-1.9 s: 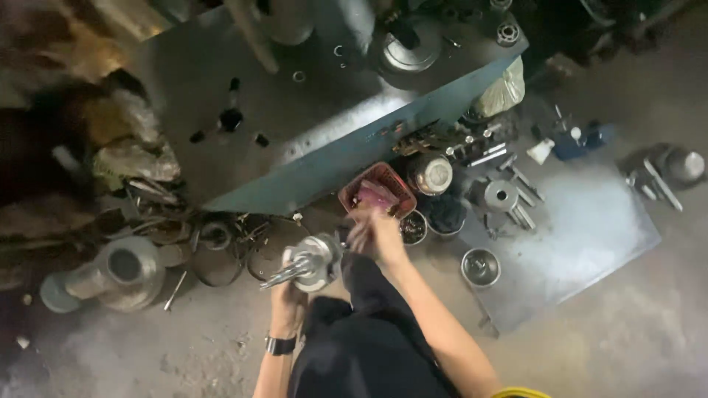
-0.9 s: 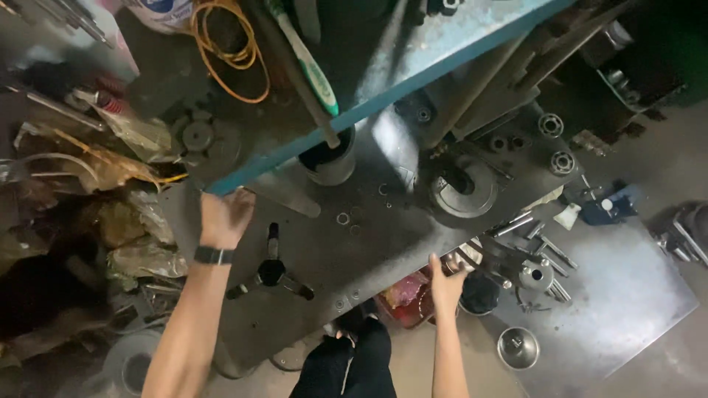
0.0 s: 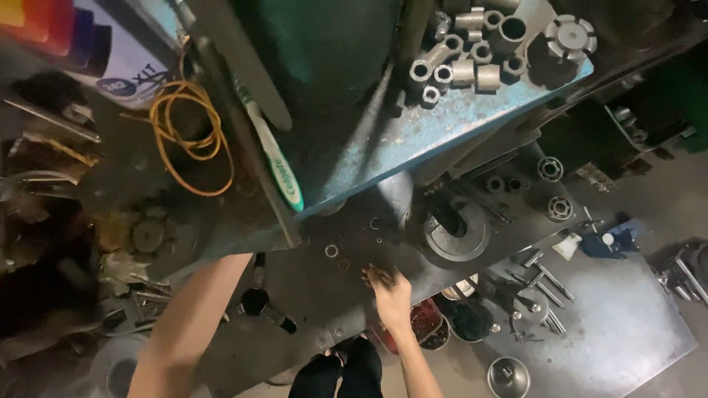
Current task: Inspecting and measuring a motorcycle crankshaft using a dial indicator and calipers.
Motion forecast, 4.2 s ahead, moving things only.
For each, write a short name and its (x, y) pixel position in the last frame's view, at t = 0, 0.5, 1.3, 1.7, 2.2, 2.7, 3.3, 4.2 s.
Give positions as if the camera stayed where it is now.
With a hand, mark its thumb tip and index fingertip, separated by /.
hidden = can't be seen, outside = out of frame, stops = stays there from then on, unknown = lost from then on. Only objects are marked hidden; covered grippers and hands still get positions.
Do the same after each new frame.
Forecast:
left hand: (243, 165)/(250, 158) (199, 145)/(210, 137) (213, 176)/(225, 168) (205, 178)/(220, 171) (210, 186)/(226, 178) (346, 211)/(358, 212) (254, 191)/(270, 184) (229, 198)/(247, 189)
right hand: (373, 274)/(371, 267) (360, 173)/(358, 165) (363, 193)/(366, 178) (354, 178)/(365, 167) (392, 199)/(385, 188) (518, 296)/(517, 299) (508, 291)/(505, 288) (506, 288)/(504, 283)

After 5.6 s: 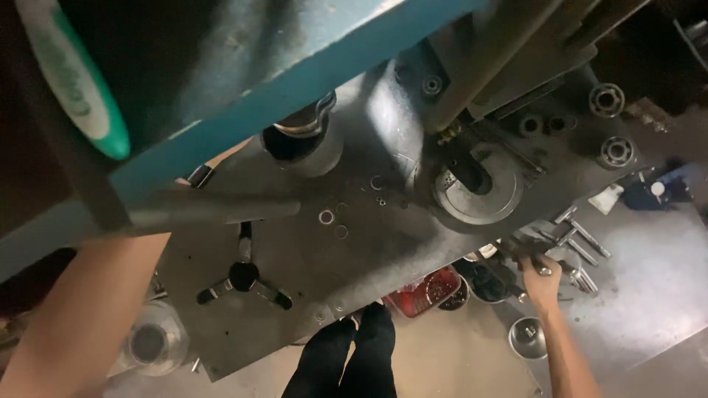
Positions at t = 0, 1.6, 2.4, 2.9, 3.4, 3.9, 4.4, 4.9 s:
motorcycle crankshaft: (301, 116) hidden (69, 290) outside outside outside outside outside
left hand: (192, 93)/(221, 84) (243, 97)/(237, 87) (70, 295)/(52, 288) outside outside outside outside outside
right hand: (522, 254)/(519, 256) (508, 257)/(513, 251) (347, 323)/(343, 317) outside outside outside outside outside

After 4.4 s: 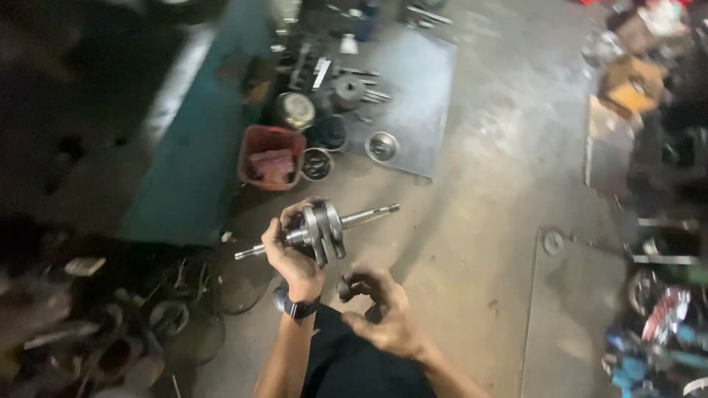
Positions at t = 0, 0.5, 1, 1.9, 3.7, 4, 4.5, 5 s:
motorcycle crankshaft: (321, 232) (565, 253) (601, 165) (568, 25) hidden (399, 87) (415, 76) (419, 73)
vernier caliper: hidden hidden hidden hidden (296, 61) (325, 45) (409, 50) (411, 48)
left hand: (272, 222)/(303, 211) (534, 220)/(555, 231) (565, 148)/(575, 154) (551, 28)/(554, 22) unknown
right hand: (345, 319)/(354, 270) (599, 208)/(593, 205) (613, 194)/(619, 179) outside/(617, 1) (298, 55)/(292, 51) (326, 50)/(318, 51) (402, 58)/(402, 60) (402, 56)/(407, 61)

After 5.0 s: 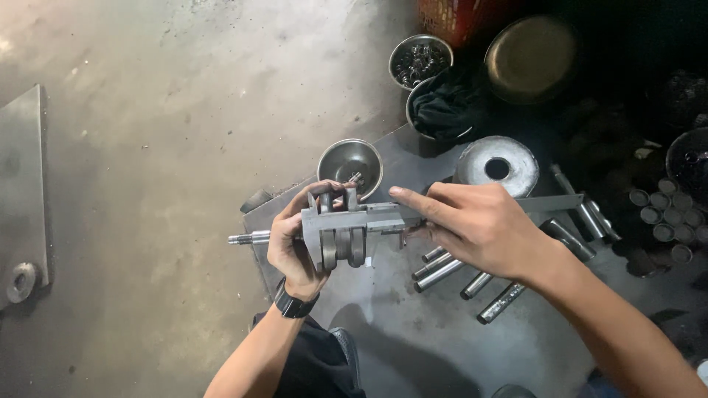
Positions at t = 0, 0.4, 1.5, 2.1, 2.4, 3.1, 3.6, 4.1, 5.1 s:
motorcycle crankshaft: (341, 234) (344, 237) (305, 226) (275, 259) (325, 233) (324, 260) (337, 236) (417, 174) (502, 152)
vernier caliper: (420, 214) (425, 215) (407, 117) (356, 165) (360, 175) stops
cylindrical steel stand with notched plate: (497, 171) (497, 171) (497, 171) (497, 171) (497, 171) (500, 195) (510, 166) (513, 168) (517, 151)
left hand: (295, 217)/(329, 183) (297, 219)/(330, 184) (277, 205)/(306, 187) (251, 253)/(271, 243) (296, 221)/(322, 216) (317, 274)/(321, 248) (309, 225)/(339, 220) (390, 160)/(408, 154) (508, 142)/(487, 117)
right hand: (435, 230)/(394, 185) (434, 232)/(398, 184) (400, 155)/(405, 115) (357, 169)/(361, 156) (422, 144)/(424, 138) (457, 191)/(474, 186) (480, 212)/(489, 197) (449, 215)/(459, 191) (545, 163)/(540, 155)

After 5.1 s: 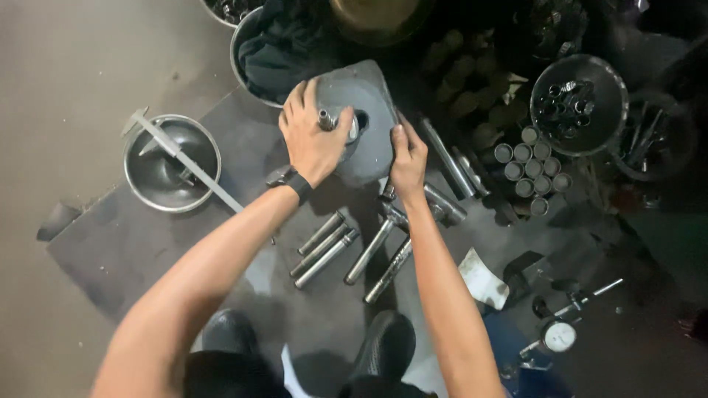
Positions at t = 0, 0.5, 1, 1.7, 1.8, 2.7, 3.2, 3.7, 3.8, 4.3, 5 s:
motorcycle crankshaft: (341, 125) (334, 133) (327, 127) (333, 123) (331, 122) (337, 133) (329, 130) (330, 130) (326, 130) (325, 136) (335, 151)
large steel hammer: (400, 254) (400, 254) (400, 254) (400, 254) (400, 254) (412, 245) (493, 203) (406, 152) (465, 141) (591, 219) (433, 258)
short steel punch rod: (321, 233) (321, 233) (304, 237) (347, 116) (331, 110) (340, 105) (343, 113) (343, 110) (342, 110) (351, 114) (331, 116)
left hand: (346, 111)/(312, 78) (323, 134)/(325, 97) (324, 139)/(324, 92) (335, 138)/(340, 99) (339, 134)/(343, 108) (355, 130)/(345, 113) (353, 135)/(344, 115) (352, 135)/(346, 115) (352, 135)/(345, 112) (347, 144)/(346, 121) (352, 138)/(351, 130)
right hand: (397, 128)/(394, 114) (416, 183)/(410, 177) (323, 229)/(316, 221) (353, 130)/(360, 95) (336, 124)/(338, 84) (422, 223)/(433, 230) (472, 213)/(455, 213) (394, 139)/(387, 167) (436, 165)/(416, 184) (434, 190)/(432, 213) (427, 254)/(438, 256)

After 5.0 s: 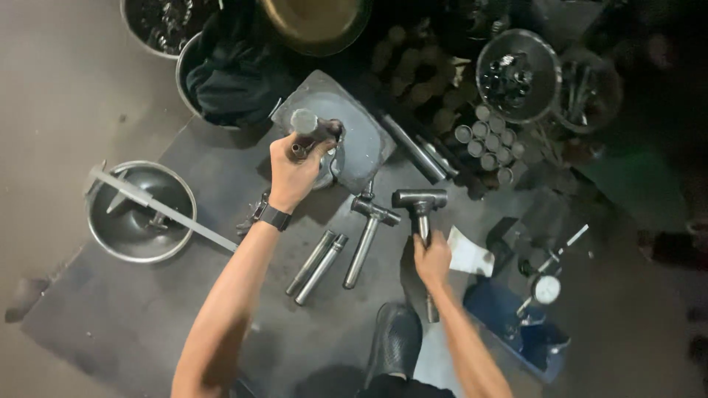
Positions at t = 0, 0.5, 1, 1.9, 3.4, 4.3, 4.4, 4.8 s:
motorcycle crankshaft: (316, 157) (309, 150) (270, 175) (130, 270) (156, 363) (159, 359) (162, 357) (171, 348)
vernier caliper: (163, 209) (163, 209) (163, 209) (163, 209) (240, 320) (242, 301) (244, 299) (244, 293)
large steel hammer: (424, 238) (327, 373) stops
short steel punch rod: (306, 124) (330, 108) (348, 231) (250, 321) hidden hidden hidden hidden
left hand: (331, 141)/(328, 133) (326, 130)/(323, 123) (186, 142)/(225, 159) (28, 269)/(118, 225) (87, 376)/(135, 319) (87, 375)/(139, 313) (88, 373)/(142, 309) (93, 365)/(147, 301)
right hand: (418, 235)/(429, 235) (342, 117)/(334, 77) (349, 240)/(355, 228) (183, 253)/(170, 229) (246, 343)/(179, 323) (247, 325)/(184, 304) (252, 320)/(185, 301) (248, 318)/(191, 295)

